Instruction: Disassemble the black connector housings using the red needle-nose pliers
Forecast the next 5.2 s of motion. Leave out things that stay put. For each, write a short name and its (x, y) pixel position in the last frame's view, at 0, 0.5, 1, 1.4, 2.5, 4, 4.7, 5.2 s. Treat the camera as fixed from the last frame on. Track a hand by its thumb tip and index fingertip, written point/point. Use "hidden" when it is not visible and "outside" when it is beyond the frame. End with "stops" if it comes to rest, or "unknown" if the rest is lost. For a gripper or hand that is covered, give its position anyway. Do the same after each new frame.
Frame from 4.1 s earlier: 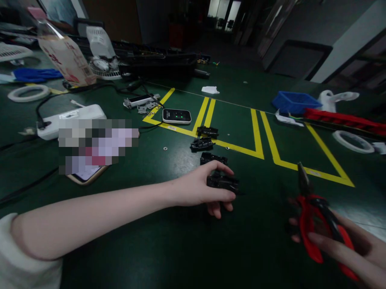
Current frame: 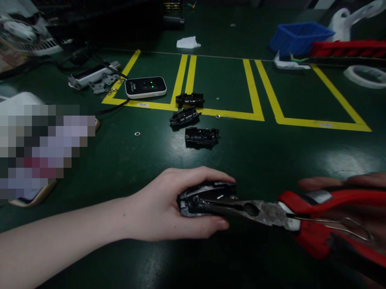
black connector housing: (207, 199) (206, 195) (207, 198) (208, 202) (209, 209) (207, 191) (209, 198) (210, 195)
left hand: (229, 232)/(239, 188) (229, 223)/(235, 183) (231, 230)/(237, 190) (233, 238)/(237, 201) (222, 247)/(238, 203) (234, 216)/(230, 182) (229, 223)/(236, 174) (231, 223)/(236, 178)

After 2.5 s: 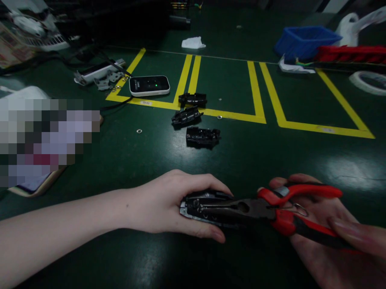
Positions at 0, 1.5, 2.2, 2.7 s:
red needle-nose pliers: (280, 211) (282, 206) (294, 210) (285, 208)
black connector housing: (207, 207) (206, 189) (207, 196) (208, 194)
left hand: (218, 245)/(236, 203) (231, 215)/(229, 182) (226, 222)/(235, 175) (228, 222)/(235, 179)
right hand: (333, 211)/(295, 181) (349, 209)/(306, 182) (366, 208)/(307, 178) (349, 210)/(298, 178)

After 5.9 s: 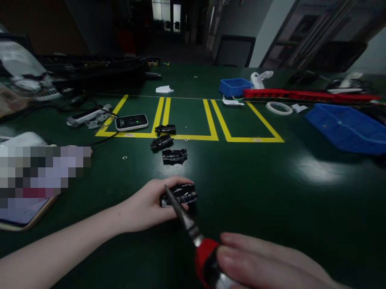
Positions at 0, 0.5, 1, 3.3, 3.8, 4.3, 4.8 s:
red needle-nose pliers: hidden hidden (251, 183) (236, 185) stops
black connector housing: (179, 195) (184, 178) (194, 181) (194, 187) stops
left hand: (188, 207)/(194, 186) (196, 186)/(200, 172) (206, 190)/(212, 173) (210, 203)/(212, 187) stops

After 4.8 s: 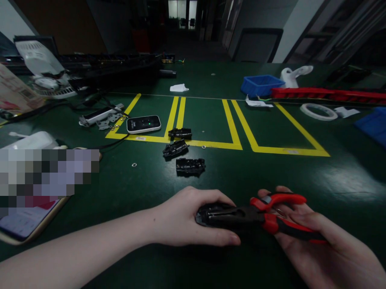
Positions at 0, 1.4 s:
left hand: (243, 250)/(241, 216) (240, 243)/(238, 213)
right hand: (287, 206)/(276, 189) (301, 206)/(286, 185)

